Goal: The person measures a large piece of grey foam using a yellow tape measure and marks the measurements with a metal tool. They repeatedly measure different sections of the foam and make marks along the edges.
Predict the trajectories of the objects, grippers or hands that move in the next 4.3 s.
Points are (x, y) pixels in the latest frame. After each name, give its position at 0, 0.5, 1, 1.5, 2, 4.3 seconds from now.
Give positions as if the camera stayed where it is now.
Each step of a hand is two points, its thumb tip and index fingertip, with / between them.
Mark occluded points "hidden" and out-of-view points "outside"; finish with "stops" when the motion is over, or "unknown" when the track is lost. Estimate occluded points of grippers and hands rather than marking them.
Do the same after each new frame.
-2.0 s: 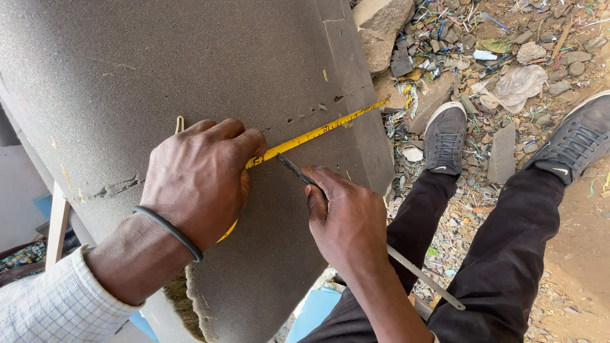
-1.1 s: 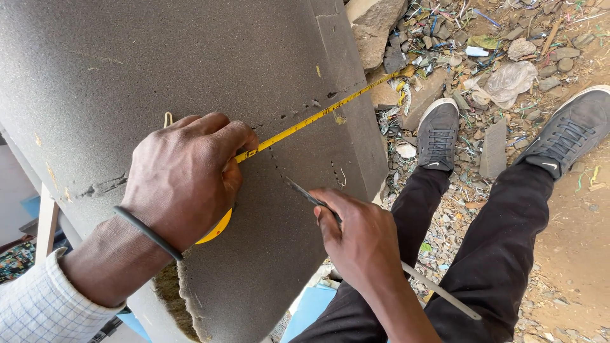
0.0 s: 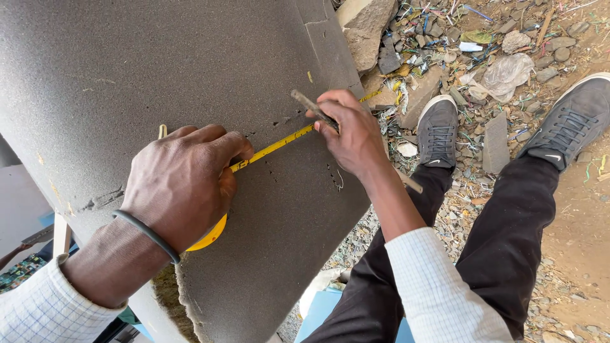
yellow tape measure: (254, 158) (255, 163) (258, 163) (258, 163) (262, 165) outside
metal hacksaw blade: (351, 139) (332, 136) (381, 125) (410, 115) (456, 115) hidden
left hand: (223, 172)/(246, 154) (236, 167)/(242, 163) (235, 168)/(240, 166) (233, 166)/(240, 165) (234, 171)/(242, 169) outside
right hand: (316, 127)/(309, 113) (308, 140)/(302, 142) (362, 132)/(353, 122) (389, 119)/(384, 107) (431, 119)/(429, 114) unknown

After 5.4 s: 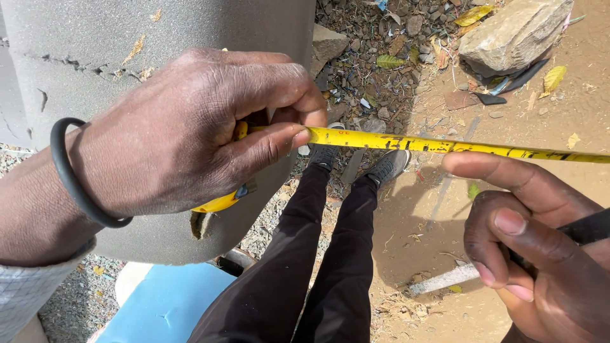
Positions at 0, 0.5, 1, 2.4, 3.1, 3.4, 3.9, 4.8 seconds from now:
yellow tape measure: (329, 136) (327, 137) (336, 141) (318, 133) (350, 140) (358, 144) (375, 143) (392, 148)
metal hacksaw blade: (519, 255) (516, 248) (547, 242) (490, 232) (459, 194) (436, 187) (450, 183) (461, 178)
left hand: (309, 131)/(310, 134) (306, 133)/(310, 133) (311, 133)/(317, 134) (298, 124)/(303, 132) (328, 146)/(326, 134) (324, 149)/(333, 144) (340, 147)/(341, 146) (363, 146)/(361, 151)
right hand: (500, 214)/(452, 160) (493, 213)/(445, 162) (508, 217)/(446, 168) (463, 209)/(417, 157) (461, 137)/(457, 153) (424, 138)/(416, 150) (424, 139)/(407, 141) (443, 143)/(431, 152)

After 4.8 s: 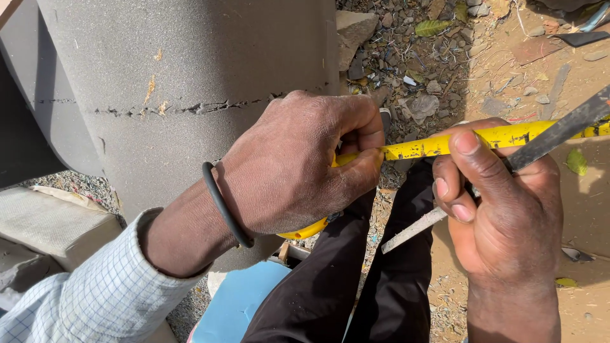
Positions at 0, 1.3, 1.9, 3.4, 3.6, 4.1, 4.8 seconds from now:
yellow tape measure: (400, 151) (350, 174) (348, 167) (336, 146) (326, 146) (332, 147) (344, 146)
metal hacksaw blade: (496, 173) (469, 198) (499, 206) (447, 190) (430, 190) (422, 182) (430, 181)
left hand: (364, 154)/(361, 161) (328, 202)/(366, 184) (318, 199)/(351, 182) (291, 155)/(283, 164) (287, 157)/(279, 163) (302, 161)/(291, 153) (309, 148)/(297, 155)
right hand: (464, 135)/(455, 145) (467, 145)/(455, 162) (541, 134)/(542, 156) (473, 116)/(482, 137) (455, 116)/(463, 133) (426, 124)/(432, 142) (429, 124)/(433, 141)

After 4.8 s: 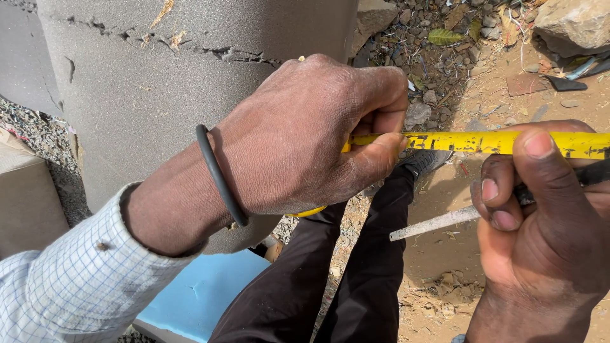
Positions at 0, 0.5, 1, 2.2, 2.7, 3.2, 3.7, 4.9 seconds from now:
yellow tape measure: (419, 141) (435, 141) (444, 136) (437, 128) (435, 121) (403, 115) (338, 95) (335, 92)
metal hacksaw blade: (505, 200) (521, 194) (532, 195) (552, 223) (558, 213) (549, 214) (478, 186) (415, 142)
left hand: (383, 135)/(369, 140) (402, 148)/(391, 137) (408, 129)/(389, 136) (398, 126)/(384, 135) (394, 119)/(384, 128) (360, 123)/(359, 125) (314, 102)/(303, 104) (313, 87)/(309, 89)
right hand: (531, 138)/(515, 156) (529, 135)/(521, 149) outside/(512, 122) outside/(536, 168) (541, 169)/(470, 129) (599, 214)/(549, 168) (518, 149)/(475, 145) (417, 141)/(420, 133)

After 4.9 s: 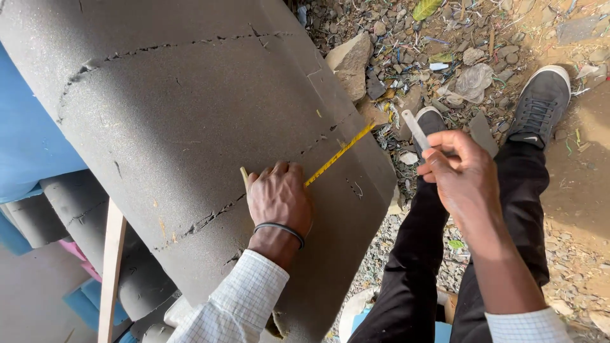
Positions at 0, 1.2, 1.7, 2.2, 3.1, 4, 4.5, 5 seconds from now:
yellow tape measure: (317, 174) (308, 184) (309, 185) (308, 186) (307, 182) (312, 181) stops
metal hacksaw blade: (429, 155) (415, 142) (417, 169) (418, 168) (425, 254) (392, 220) (389, 236) (408, 240)
left hand: (295, 186)/(297, 188) (292, 196)/(291, 198) (289, 195)/(293, 199) (292, 195)/(292, 197) (285, 192)/(291, 194) (289, 189)/(297, 194) (286, 191)/(293, 197) (299, 194)/(298, 199)
right hand: (429, 153)/(428, 143) (414, 140)/(411, 131) (382, 149)/(375, 146) (383, 157)/(376, 155) (390, 235)/(383, 224) (350, 205)/(341, 202) (345, 214)/(336, 208) (354, 218)/(346, 212)

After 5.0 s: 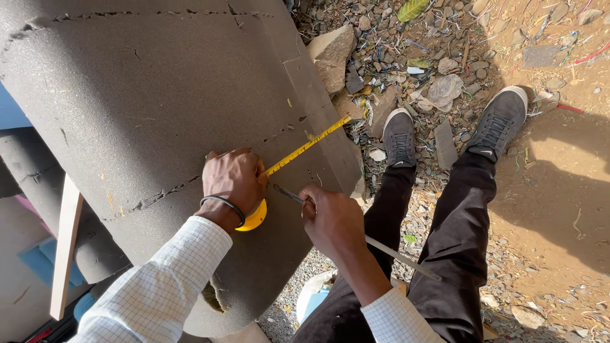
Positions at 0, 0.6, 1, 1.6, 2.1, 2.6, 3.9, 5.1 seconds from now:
yellow tape measure: (274, 169) (260, 158) (229, 151) (236, 139) (249, 115) outside (278, 133) (295, 131)
metal hacksaw blade: (355, 232) (335, 212) (385, 236) (507, 214) (496, 161) (353, 6) (547, 69) (445, 65)
left hand: (260, 177)/(257, 183) (247, 170)/(241, 175) (215, 166)/(209, 168) (222, 151)/(221, 154) (234, 126)/(230, 131) outside (259, 139)/(258, 147) (279, 144)/(276, 153)
right hand: (308, 207)/(301, 201) (297, 189)/(290, 182) (334, 207)/(329, 195) (422, 175)/(414, 163) (417, 122)/(410, 124) outside outside (435, 20)/(444, 24)

